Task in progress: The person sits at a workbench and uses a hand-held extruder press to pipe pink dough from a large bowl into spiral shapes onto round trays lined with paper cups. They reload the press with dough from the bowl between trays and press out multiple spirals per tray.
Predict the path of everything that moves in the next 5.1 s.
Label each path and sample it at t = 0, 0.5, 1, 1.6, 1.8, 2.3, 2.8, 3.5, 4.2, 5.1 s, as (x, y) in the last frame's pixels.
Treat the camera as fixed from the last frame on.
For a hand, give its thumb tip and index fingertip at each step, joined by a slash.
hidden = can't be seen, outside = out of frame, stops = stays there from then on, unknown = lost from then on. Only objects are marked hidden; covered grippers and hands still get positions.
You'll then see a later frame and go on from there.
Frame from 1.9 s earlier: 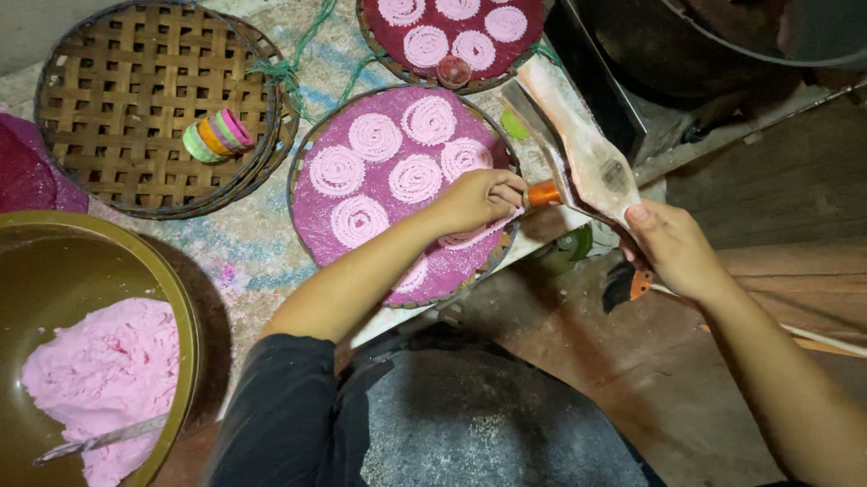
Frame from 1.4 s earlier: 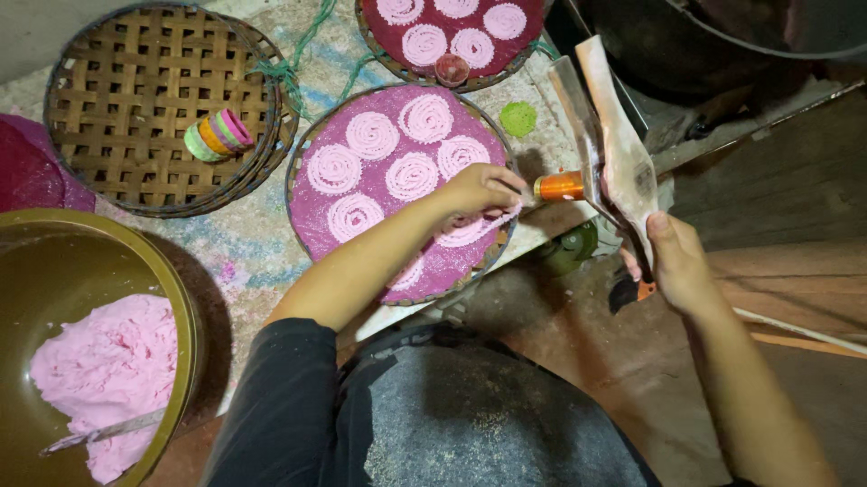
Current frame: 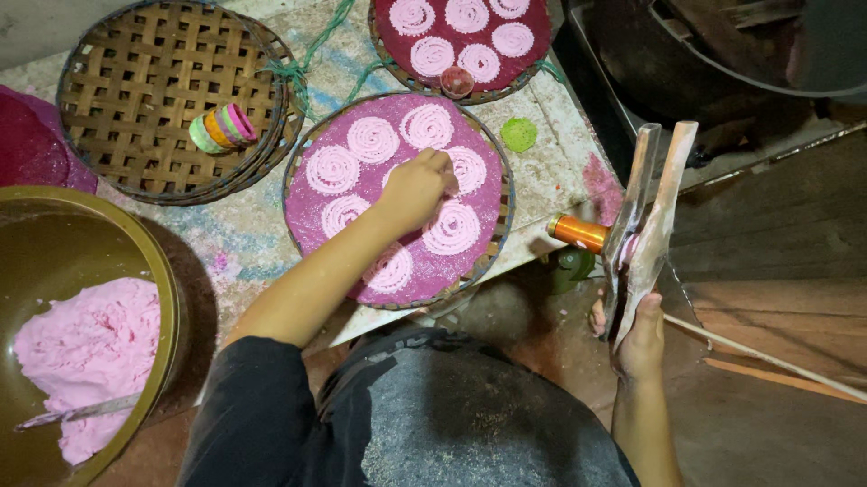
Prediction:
wooden dough press with orange nozzle: (634, 246) (620, 223) (626, 226) (555, 176) (549, 168) (570, 177) stops
purple-lined tray of dough spirals: (398, 199) (398, 199) (398, 199) (398, 199) (398, 199) (419, 107) outside (459, 5) stops
stack of small colorful cups: (222, 129) (222, 129) (222, 129) (222, 129) (222, 129) (222, 129) (222, 129) (219, 125) (375, 212) (370, 193)
left hand: (446, 196)/(450, 193) (454, 207)/(464, 200) (419, 192)/(430, 186) (291, 250)/(281, 232) (298, 233)/(272, 214) (250, 175)/(259, 156) (272, 218)/(277, 200) (251, 109)/(161, 71) (382, 226)/(373, 198) (343, 168)/(379, 165)
right hand: (661, 298)/(608, 285) (651, 276)/(598, 271) (647, 268)/(608, 267) (557, 215)/(588, 198) (546, 200)/(557, 183) (521, 136)/(516, 119) (501, 30)/(518, 10) (450, 114)/(469, 83) (361, 239)/(358, 181) (394, 152)/(379, 111)

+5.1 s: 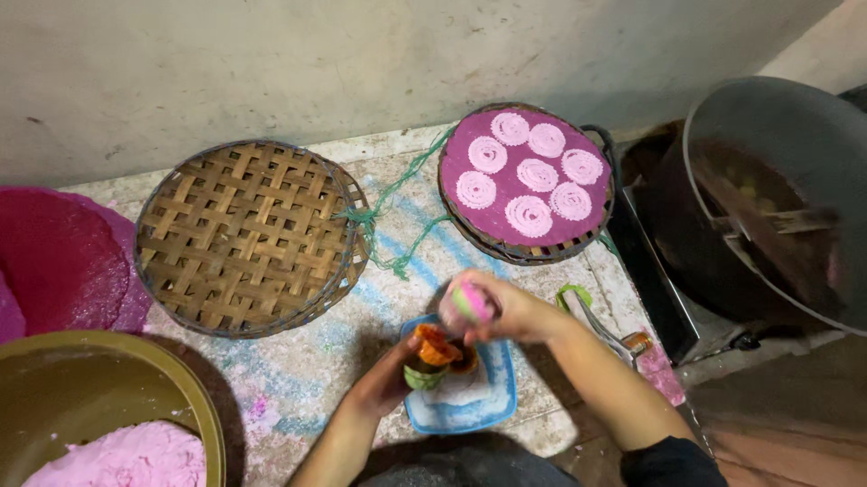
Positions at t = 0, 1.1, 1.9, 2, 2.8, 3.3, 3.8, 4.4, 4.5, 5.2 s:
wooden dough press with orange nozzle: (607, 335) (607, 335) (607, 335) (607, 335) (603, 340) (646, 339) (634, 314) (532, 361) (530, 360) (683, 448)
woven bamboo tray: (244, 238) (244, 238) (244, 238) (244, 238) (247, 241) (371, 295) (457, 362) stops
pink round liner sheet: (8, 311) (8, 311) (8, 311) (8, 311) (8, 311) (8, 311) (8, 311) outside outside (108, 269)
stack of small colorful cups: (431, 357) (379, 368) (416, 292) (413, 277) (423, 280) hidden hidden hidden hidden hidden
small pink cup: (473, 302) (520, 95) (580, 136) stops
left hand: (413, 338)/(445, 332) (399, 367)/(404, 342) (429, 323)/(389, 263) (397, 309)/(340, 263) (217, 303)/(198, 290) (324, 416)/(300, 366) (401, 460)/(393, 427) outside outside (88, 269)/(104, 208)
right hand: (470, 334)/(457, 286) (486, 101)/(523, 87) (403, 314)/(393, 273) (400, 301)/(399, 261) (591, 377)/(652, 344) (636, 395)/(673, 379) (610, 397)/(622, 388) (458, 444)/(465, 416) (455, 468)/(462, 437) outside

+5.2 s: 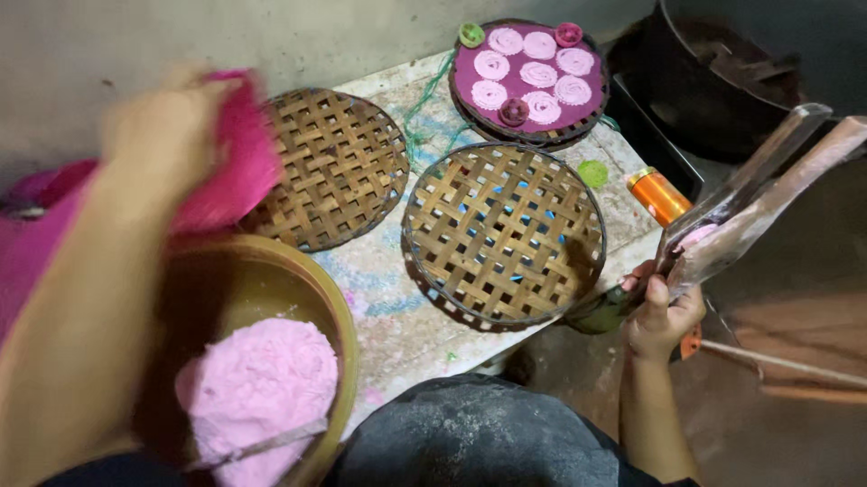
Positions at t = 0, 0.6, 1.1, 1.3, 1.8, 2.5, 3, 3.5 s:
wooden dough press with orange nozzle: (711, 227) (802, 196) (743, 171) (749, 178) (682, 189) (242, 297) (157, 379) outside
pink round liner sheet: (233, 156) (449, 186) (538, 195) (516, 165) (518, 224) (497, 220) stops
left hand: (227, 144)/(232, 92) (398, 195)/(373, 154) (561, 200)/(538, 143) (500, 193)/(452, 139) (462, 255)/(436, 210) (8, 309)/(87, 304) (15, 396)/(86, 391) (248, 472)/(225, 412)
right hand: (659, 281)/(657, 264) (750, 247)/(739, 240) (706, 223)/(700, 208) (703, 231)/(698, 220) (657, 241)/(643, 237) (308, 248)/(347, 265) (210, 340)/(239, 313) (258, 428)/(203, 384)

